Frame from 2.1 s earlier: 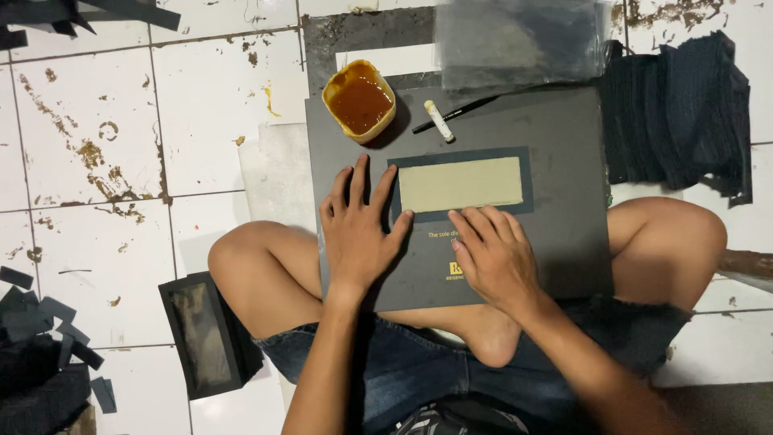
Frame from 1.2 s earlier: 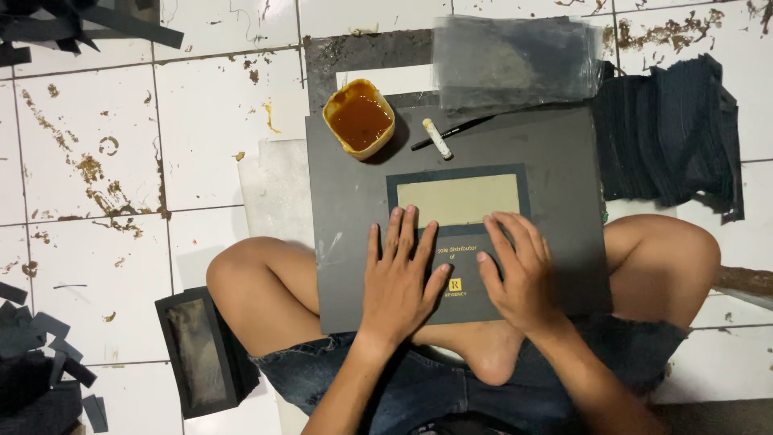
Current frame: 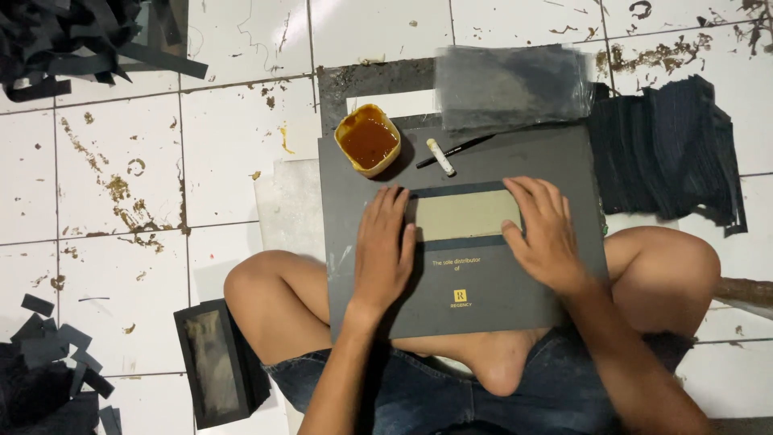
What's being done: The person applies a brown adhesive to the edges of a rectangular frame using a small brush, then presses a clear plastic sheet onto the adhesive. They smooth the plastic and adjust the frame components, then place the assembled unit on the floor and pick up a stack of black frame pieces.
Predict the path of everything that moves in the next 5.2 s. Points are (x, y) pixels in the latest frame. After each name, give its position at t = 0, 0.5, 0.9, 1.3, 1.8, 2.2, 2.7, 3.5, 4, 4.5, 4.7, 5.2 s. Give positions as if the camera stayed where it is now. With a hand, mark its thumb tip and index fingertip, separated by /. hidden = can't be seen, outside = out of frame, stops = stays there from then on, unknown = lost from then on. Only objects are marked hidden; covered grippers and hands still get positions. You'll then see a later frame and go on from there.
small white glue brush: (440, 157) (440, 157) (440, 157) (440, 157) (438, 152) (393, 147) (359, 132) (388, 134) (477, 88) (476, 112) (453, 162) (413, 192)
left hand: (411, 224)/(405, 187) (394, 229)/(394, 195) (396, 227)/(396, 200) (401, 227)/(401, 201) (398, 227)/(397, 204) (395, 226)/(392, 203) (392, 225)/(388, 202) (393, 227)/(388, 201) (391, 228)/(387, 203) (390, 226)/(385, 197) (392, 225)/(387, 199) (397, 222)/(390, 198)
right hand: (507, 222)/(503, 181) (524, 230)/(520, 196) (523, 229)/(519, 194) (512, 209)/(516, 187) (443, 163)/(447, 165) (417, 156)/(412, 139) (384, 134)/(373, 124) (416, 121)/(412, 121) (536, 68)/(523, 65) (529, 98)/(521, 91) (493, 156)/(487, 152) (431, 194)/(432, 189)

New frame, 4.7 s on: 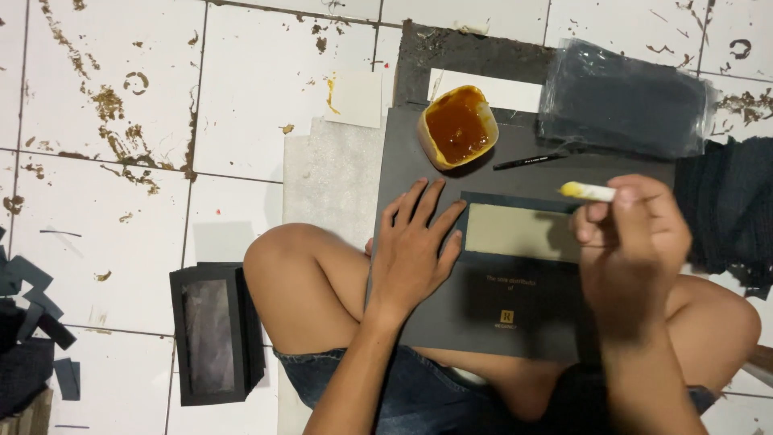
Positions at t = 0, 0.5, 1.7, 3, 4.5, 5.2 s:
small white glue brush: (593, 193) (496, 202) (513, 211) (543, 216) (563, 185) (498, 142)
right hand: (626, 194)/(617, 187) (501, 203)/(504, 199) (514, 213)/(514, 210) (546, 220)/(546, 215) (581, 190)/(577, 183) (510, 136)/(507, 136)

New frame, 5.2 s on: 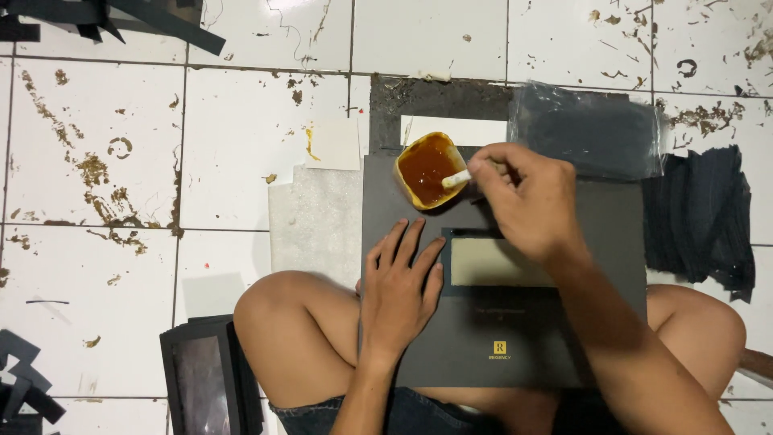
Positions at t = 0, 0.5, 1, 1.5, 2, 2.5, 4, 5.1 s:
small white glue brush: (465, 176) (564, 234) (601, 243) (583, 236) (516, 236) (581, 236) (581, 266) (477, 181)
right hand: (477, 169)/(474, 169) (587, 226)/(575, 224) (615, 239)/(614, 237) (588, 234)/(590, 234) (518, 233)/(518, 230) (586, 237)/(588, 233) (582, 270)/(584, 268) (480, 182)/(477, 175)

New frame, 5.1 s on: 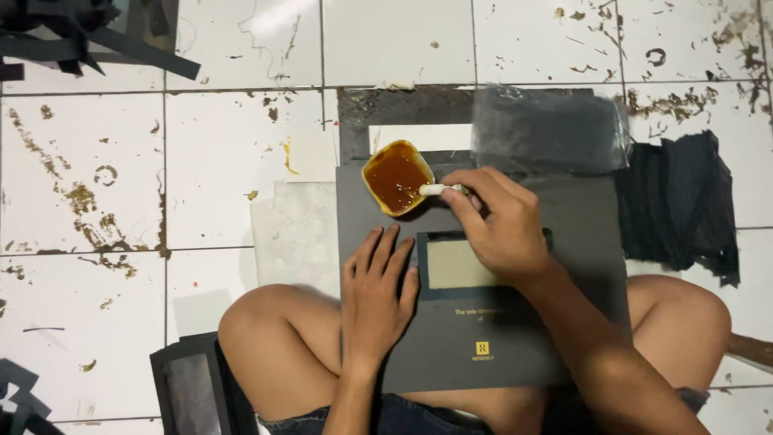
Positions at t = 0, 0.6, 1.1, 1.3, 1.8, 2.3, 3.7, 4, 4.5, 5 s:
small white glue brush: (442, 190) (436, 188) (598, 233) (654, 265) (572, 284) (547, 293) (559, 279) (555, 290) (459, 301) (435, 206)
right hand: (446, 190)/(441, 184) (448, 175)/(444, 182) (631, 224)/(609, 221) (692, 263)/(675, 258) (581, 282)/(583, 277) (553, 290)/(556, 290) (561, 281)/(565, 280) (557, 289)/(561, 289) (462, 305)/(462, 301) (440, 205)/(441, 201)

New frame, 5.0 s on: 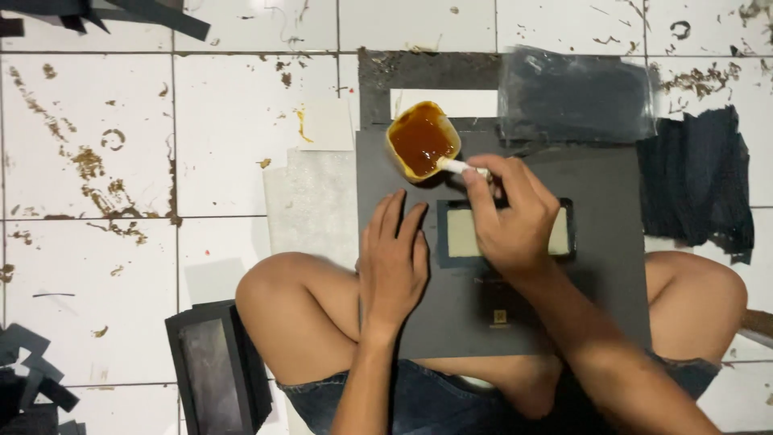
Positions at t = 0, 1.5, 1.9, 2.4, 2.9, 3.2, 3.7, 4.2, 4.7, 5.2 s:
small white glue brush: (461, 168) (521, 266) (492, 262) (450, 263) (450, 236) (452, 209) (448, 223) (449, 232) (452, 254) (479, 259)
right hand: (467, 168)/(468, 163) (528, 266)/(533, 265) (499, 261)/(502, 260) (455, 263)/(457, 263) (450, 236)/(453, 231) (454, 209)/(458, 206) (452, 221)/(454, 219) (451, 228)/(453, 226) (458, 256)/(455, 250) (486, 266)/(486, 262)

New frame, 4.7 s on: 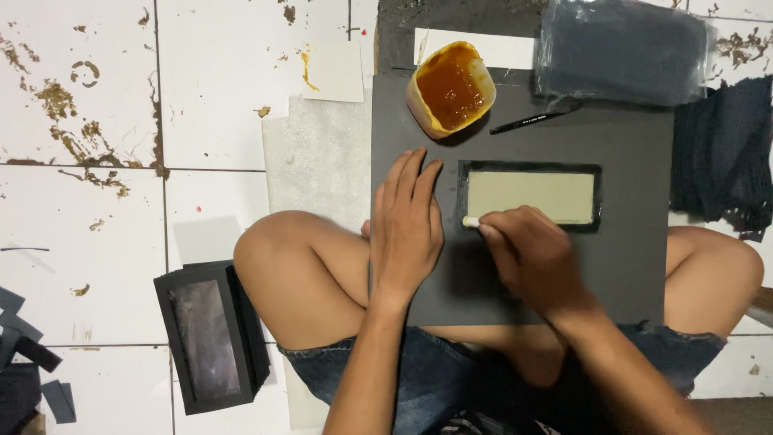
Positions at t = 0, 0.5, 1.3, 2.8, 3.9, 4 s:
small white glue brush: (477, 224) (504, 231) (501, 242) (500, 94) stops
clear plastic sheet: hidden hidden hidden (654, 52) (535, 351) (538, 355)
left hand: (427, 192)/(440, 161) (430, 194)/(443, 162) (430, 198)/(446, 166) (425, 198)/(437, 167) (536, 358)/(529, 370) (542, 367)/(532, 378)
right hand: (483, 227)/(480, 219) (510, 238)/(509, 235) (493, 247)/(492, 246) (600, 88)/(605, 82) (576, 412)/(545, 362) (577, 406)/(546, 353)

